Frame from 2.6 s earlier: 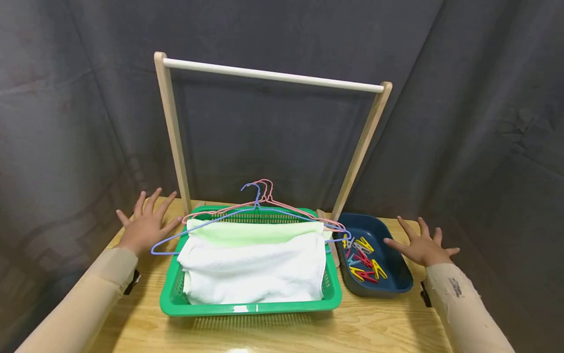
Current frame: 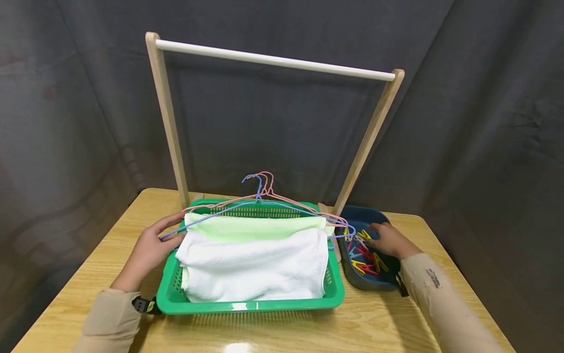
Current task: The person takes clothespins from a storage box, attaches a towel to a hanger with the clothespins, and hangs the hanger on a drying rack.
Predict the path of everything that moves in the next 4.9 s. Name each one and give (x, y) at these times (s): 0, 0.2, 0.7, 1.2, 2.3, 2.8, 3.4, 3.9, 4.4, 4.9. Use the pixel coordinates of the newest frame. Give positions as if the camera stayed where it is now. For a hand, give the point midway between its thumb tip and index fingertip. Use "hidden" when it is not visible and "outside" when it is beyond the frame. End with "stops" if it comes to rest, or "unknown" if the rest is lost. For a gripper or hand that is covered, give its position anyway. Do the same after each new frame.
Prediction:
right hand: (373, 240) (372, 239) (365, 240) (364, 250) (364, 253) (365, 249) (367, 247) (370, 249) stops

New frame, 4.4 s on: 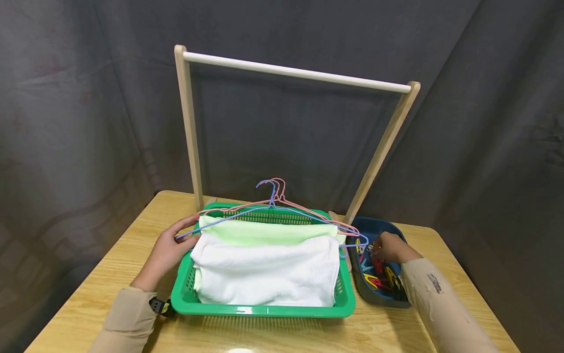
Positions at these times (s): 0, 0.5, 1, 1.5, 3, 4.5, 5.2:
blue wire hanger: (272, 206) (271, 206) (272, 206) (271, 204) (276, 199) (282, 193) (289, 180)
red clothespin: hidden hidden (377, 262) (376, 256) (377, 242) (398, 218) (385, 212)
left hand: (200, 226) (199, 225) (196, 230) (196, 229) (196, 236) (191, 223) (189, 210)
right hand: (379, 260) (377, 261) (381, 259) (382, 251) (386, 239) (407, 213) (399, 212)

